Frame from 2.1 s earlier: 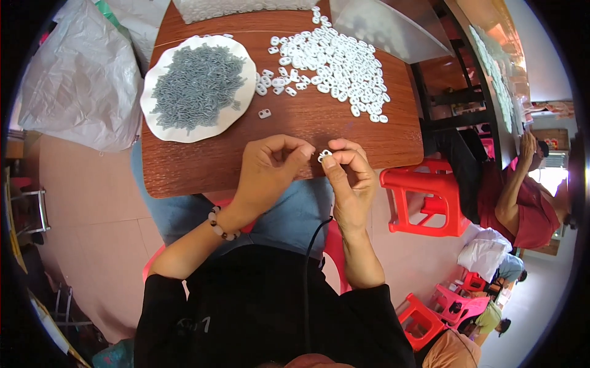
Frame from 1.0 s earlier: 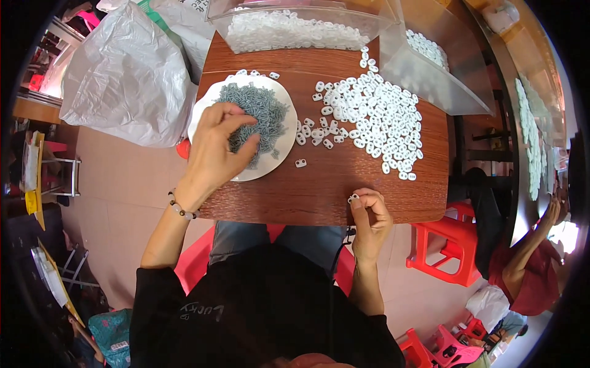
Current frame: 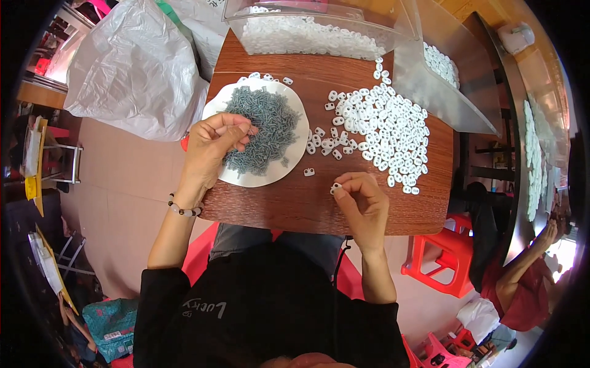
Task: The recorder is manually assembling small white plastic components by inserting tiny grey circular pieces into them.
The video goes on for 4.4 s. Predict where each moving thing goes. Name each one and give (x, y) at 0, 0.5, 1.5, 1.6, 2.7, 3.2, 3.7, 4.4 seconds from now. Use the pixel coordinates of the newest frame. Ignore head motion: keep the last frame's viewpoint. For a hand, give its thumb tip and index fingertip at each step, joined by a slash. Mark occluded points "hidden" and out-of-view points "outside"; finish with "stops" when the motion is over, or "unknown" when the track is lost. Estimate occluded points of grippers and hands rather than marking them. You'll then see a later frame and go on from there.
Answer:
white oval two-hole plastic piece: (336, 188) (325, 180) (336, 184) (336, 185) (341, 177) (334, 184) (322, 197) (340, 177)
left hand: (246, 125)/(249, 123) (251, 136)/(252, 126) (280, 149)/(281, 141) (281, 148)/(282, 140) (238, 116)/(239, 111) (292, 167)/(298, 163) (316, 190)/(321, 173) (312, 177)/(319, 161)
right hand: (341, 191)/(343, 192) (332, 183)/(336, 184) (341, 187)/(345, 188) (341, 187)/(345, 188) (345, 184)/(351, 184) (334, 190)/(339, 189) (326, 200)/(326, 201) (348, 180)/(351, 178)

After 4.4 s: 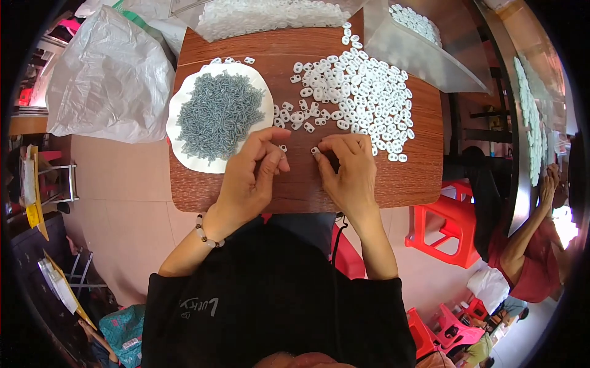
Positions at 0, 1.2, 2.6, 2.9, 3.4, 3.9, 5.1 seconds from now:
left hand: (280, 154)/(286, 136) (304, 171)/(306, 173) (298, 171)/(298, 168) (297, 170)/(300, 175) (304, 175)/(303, 171) (282, 176)/(283, 173) (284, 177)/(284, 176)
right hand: (325, 154)/(327, 151) (314, 172)/(317, 167) (309, 173)/(308, 174) (311, 169)/(306, 174) (314, 174)/(309, 177) (317, 151)/(317, 139) (325, 121)/(323, 116)

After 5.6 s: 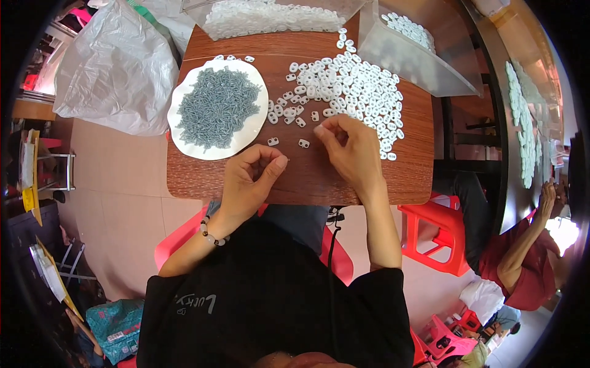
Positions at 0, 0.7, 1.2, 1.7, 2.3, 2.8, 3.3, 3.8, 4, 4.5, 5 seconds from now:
tiny grey metal spring: (289, 159) (309, 174) (307, 174) hidden hidden (297, 165) (330, 164) (347, 170) (346, 167) (345, 165) (355, 157)
white oval two-hole plastic piece: (317, 130) (318, 175) (312, 174) (307, 174) (306, 170) (306, 166) (336, 168) (353, 173) (352, 171) (351, 169) (360, 161)
white oval plastic cap: hidden hidden hidden hidden hidden hidden hidden hidden hidden (329, 131) (335, 146)
left hand: (283, 161)/(283, 161) (305, 171)/(304, 174) (303, 173)/(301, 174) (300, 173)/(297, 175) (299, 169)/(298, 172) (279, 158)/(288, 162) (292, 119)/(297, 105) (337, 132)/(340, 119) (333, 134)/(335, 120) (330, 141)/(330, 125) (339, 155)/(342, 144)
right hand: (324, 130)/(329, 127) (322, 178)/(322, 180) (316, 178)/(317, 179) (311, 177)/(312, 179) (307, 174)/(308, 177) (308, 167)/(307, 171) (339, 170)/(337, 173) (355, 177)/(353, 179) (355, 174)/(352, 177) (353, 172)/(350, 174) (363, 164)/(359, 163)

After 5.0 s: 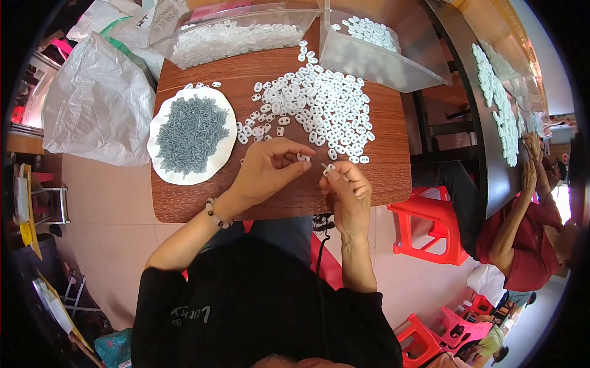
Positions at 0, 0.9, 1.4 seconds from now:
tiny grey metal spring: (324, 166) (316, 172) (311, 175)
white oval two-hole plastic piece: (329, 169) (313, 178) (318, 178)
white oval plastic cap: (303, 158) (304, 174) (296, 173)
left hand: (308, 167)/(311, 155) (302, 179)/(308, 165) (288, 172)/(301, 164)
right hand: (332, 172)/(328, 172) (316, 180)/(310, 181) (319, 183)/(318, 184)

